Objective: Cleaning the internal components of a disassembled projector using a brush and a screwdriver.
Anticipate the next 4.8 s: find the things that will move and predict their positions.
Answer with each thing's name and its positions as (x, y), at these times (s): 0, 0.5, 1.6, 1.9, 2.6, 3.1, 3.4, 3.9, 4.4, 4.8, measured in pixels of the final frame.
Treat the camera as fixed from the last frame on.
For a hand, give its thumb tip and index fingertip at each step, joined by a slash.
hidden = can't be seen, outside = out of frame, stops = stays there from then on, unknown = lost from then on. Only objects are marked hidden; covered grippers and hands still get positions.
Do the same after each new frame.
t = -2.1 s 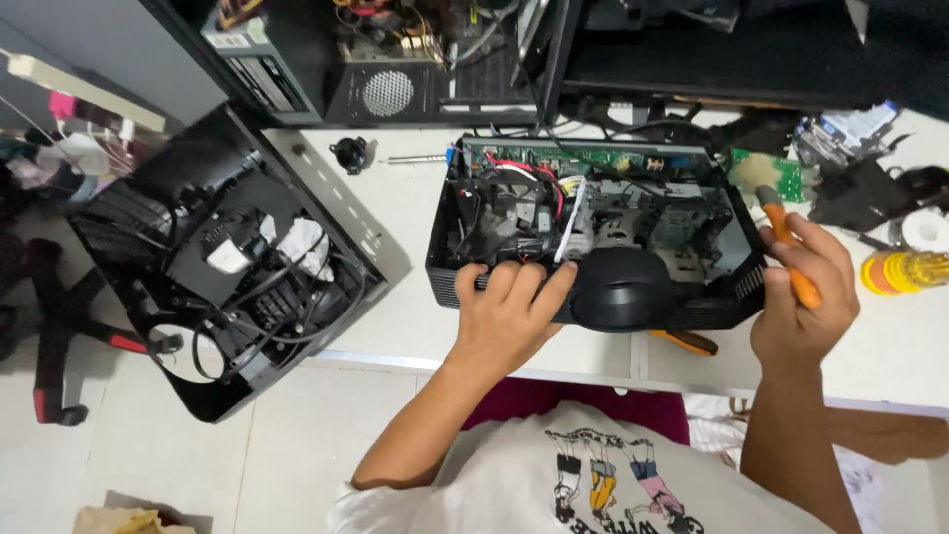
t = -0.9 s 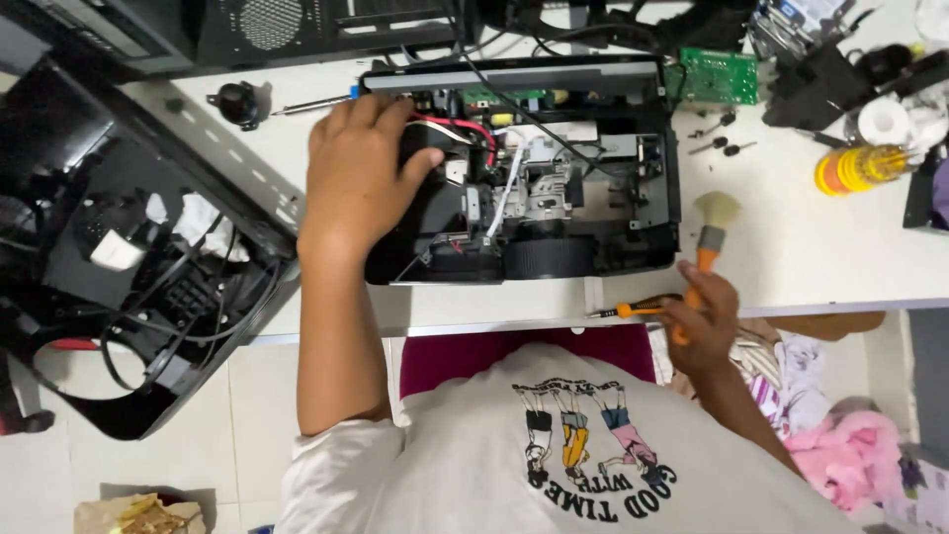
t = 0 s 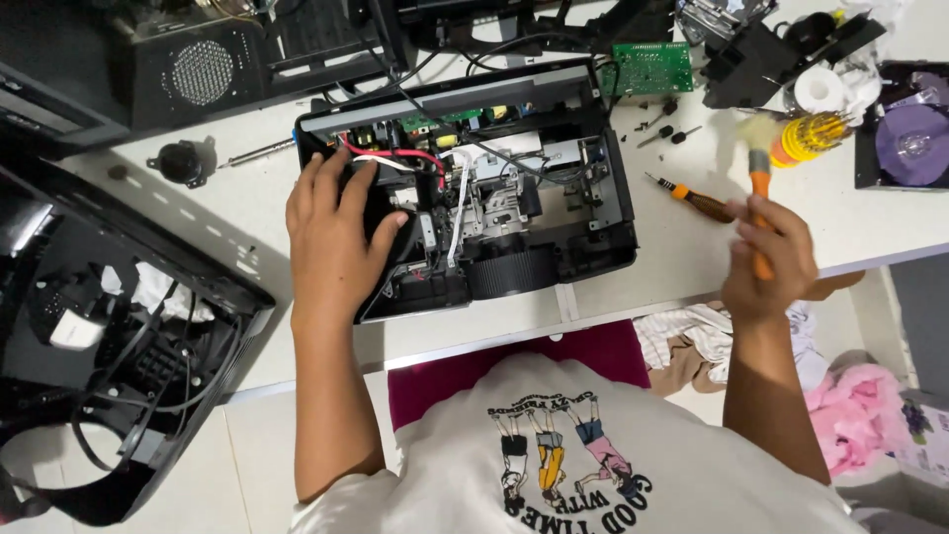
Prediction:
orange-handled brush: (759, 193) (666, 222) (636, 268) stops
black cable: (445, 126) (445, 126) (445, 134) (487, 51) (452, 54) (424, 75) (420, 68) (451, 82) (425, 95) (400, 83)
left hand: (401, 211)/(370, 165) (405, 219)/(371, 169) (325, 236)/(302, 198) (328, 237)/(303, 200) (324, 235)/(303, 197) (324, 235)/(303, 197) (326, 234)/(305, 197) (325, 233)/(304, 196) (381, 193)/(367, 145) (424, 190)/(403, 156)
right hand: (750, 231)/(742, 229) (686, 267)/(667, 243) (568, 178)/(561, 179) (608, 61)/(594, 49) (548, 42)/(512, 41) (492, 114)/(488, 73) (495, 92)/(499, 91) (546, 90)/(541, 79) (517, 158)/(500, 150) (452, 129)/(434, 102)

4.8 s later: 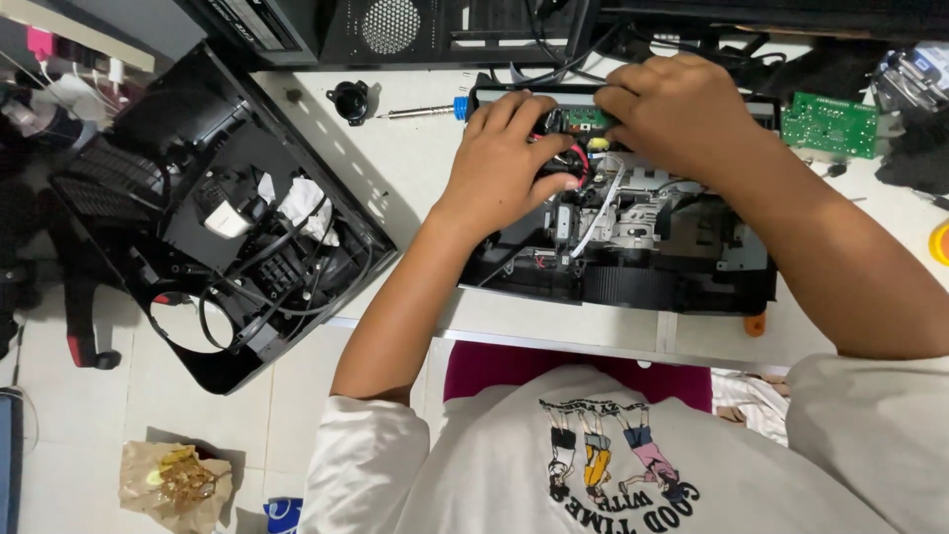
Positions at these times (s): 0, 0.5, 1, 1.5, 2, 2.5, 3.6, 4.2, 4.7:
black cable: (587, 76) (586, 75) (584, 78) hidden hidden hidden (644, 98) stops
white ribbon cable: (599, 211) (599, 211) (599, 211) (599, 211) (599, 211) (599, 211) (599, 211) (555, 282) (517, 280)
left hand: (576, 182)/(566, 145) (585, 177)/(564, 141) (585, 176)/(569, 142) (577, 167)/(566, 144) (575, 167)/(563, 142) (578, 167)/(563, 144) (625, 235)/(579, 222) (538, 310)/(539, 308) (473, 281)/(471, 283)
right hand: (613, 132)/(608, 102) (633, 117)/(613, 100) (628, 135)/(607, 94) (628, 119)/(607, 90) (616, 126)/(604, 92) (608, 126)/(618, 93) (782, 272)/(786, 276) (788, 269)/(784, 274) (797, 260)/(795, 264)

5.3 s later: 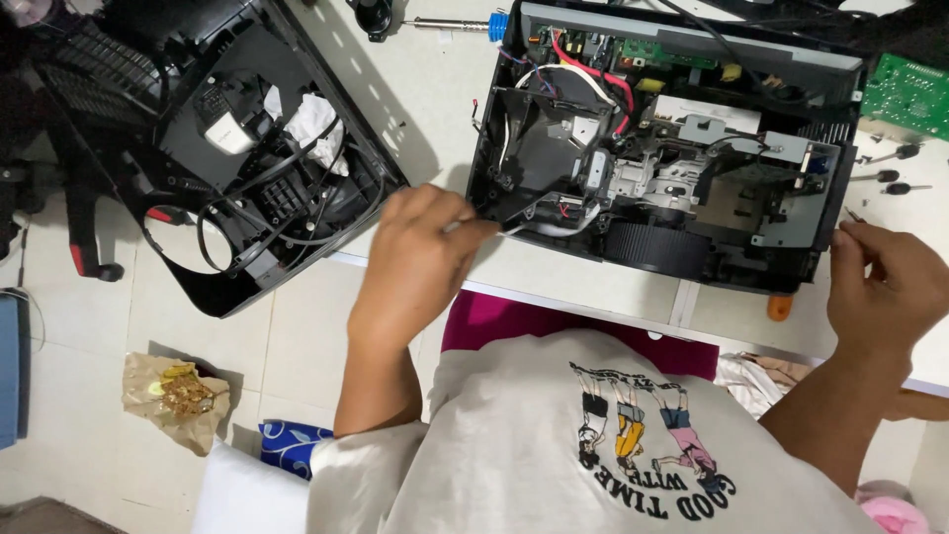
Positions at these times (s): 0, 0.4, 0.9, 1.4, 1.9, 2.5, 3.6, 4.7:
orange-handled brush: (780, 306) (780, 306) (780, 306) (780, 306) (780, 306) (780, 306) (834, 232) (730, 216)
white ribbon cable: (541, 228) (599, 220) (573, 207) (631, 209) stops
left hand: (488, 234)/(496, 228) (508, 226)/(516, 243) (503, 242)/(516, 253) (796, 338)/(825, 217) (766, 343)/(820, 255) (638, 230)/(649, 116) (616, 224)/(614, 131) (622, 231)/(614, 138)
right hand: (849, 227)/(849, 226) (864, 241)/(863, 247) (866, 266)/(885, 246) (805, 103)/(813, 67) (765, 46)/(775, 22) (890, 210)/(905, 189) (887, 262)/(914, 263) (718, 228)/(732, 223)

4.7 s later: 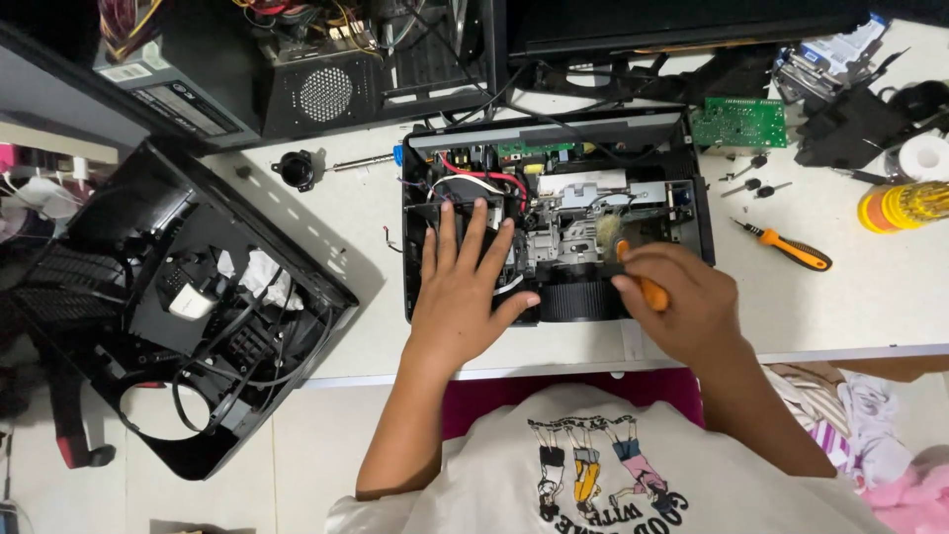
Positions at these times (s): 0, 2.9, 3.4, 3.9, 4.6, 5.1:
orange-handled brush: (629, 260) (633, 246) (630, 255) (631, 254) (631, 256) (658, 250)
white ribbon cable: (510, 283) (510, 283) (510, 283) (510, 283) (511, 269) (462, 313)
right hand: (618, 275)/(626, 269) (621, 248)/(623, 254) (616, 256)/(623, 265) (626, 257)/(630, 263) (623, 263)/(629, 266) (675, 258)/(670, 255)

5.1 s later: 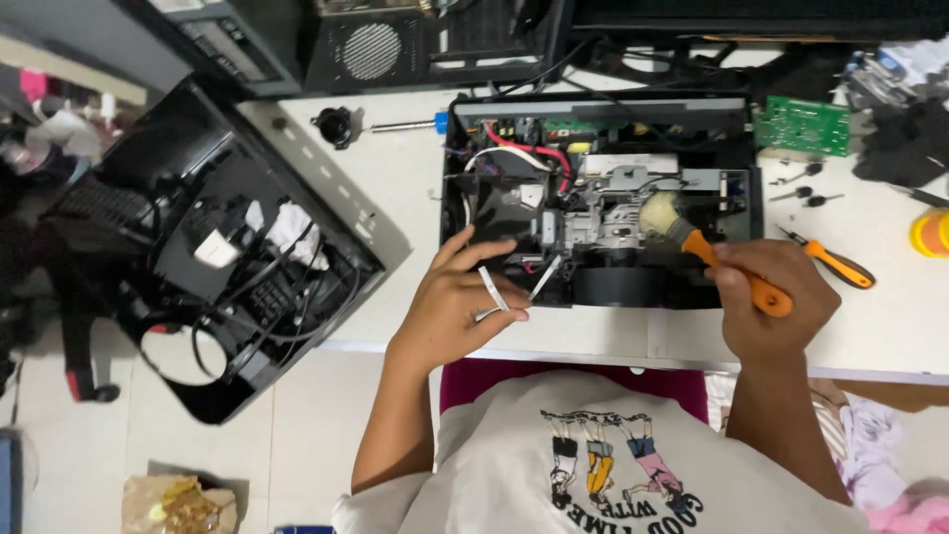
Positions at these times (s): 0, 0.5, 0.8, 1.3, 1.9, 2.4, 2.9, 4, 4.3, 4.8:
orange-handled brush: (709, 252) (718, 265) (691, 253) (679, 264) (660, 255) (669, 252) (673, 253) (752, 281) (719, 260) (715, 277)
white ribbon cable: (501, 294) (510, 262) stops
left hand: (528, 313)/(527, 313) (538, 275)/(527, 273) stops
right hand: (729, 261)/(721, 258) (744, 268)/(730, 260) (682, 259)/(693, 250) (660, 283)/(666, 275) (629, 279)/(625, 271) (640, 271)/(642, 260) (640, 268)/(650, 259) (747, 281)/(756, 288) (691, 276)/(701, 276) (701, 287)/(705, 289)

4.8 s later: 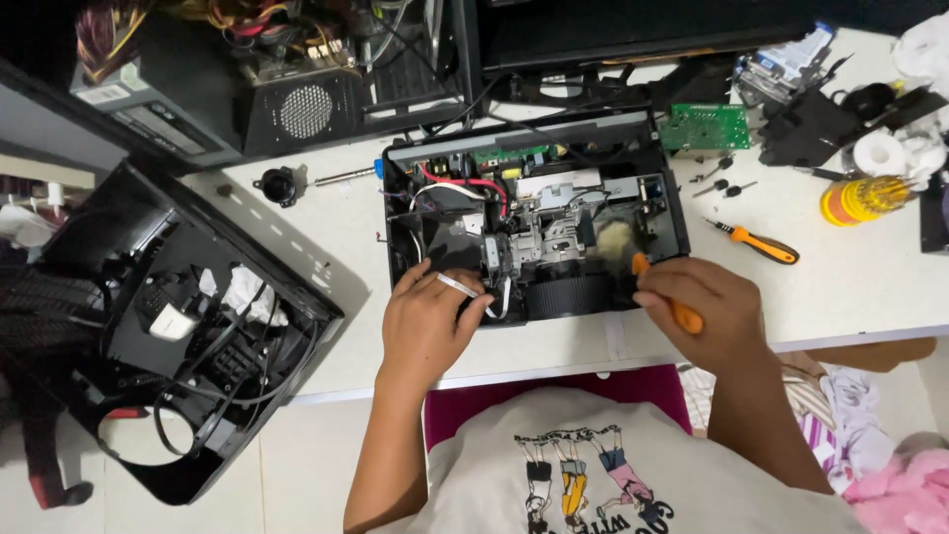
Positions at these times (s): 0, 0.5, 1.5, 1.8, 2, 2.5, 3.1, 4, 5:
orange-handled brush: (647, 274) (690, 240) (579, 185) (621, 173) (635, 172) (471, 189) (467, 183) (433, 106) (584, 77)
right hand: (636, 286)/(641, 287) (709, 250)/(684, 255) (595, 209)/(586, 192) (625, 183)/(619, 176) (638, 190)/(632, 184) (498, 195)/(487, 181) (473, 184)/(471, 164) (462, 125)/(447, 121) (610, 33)/(613, 19)

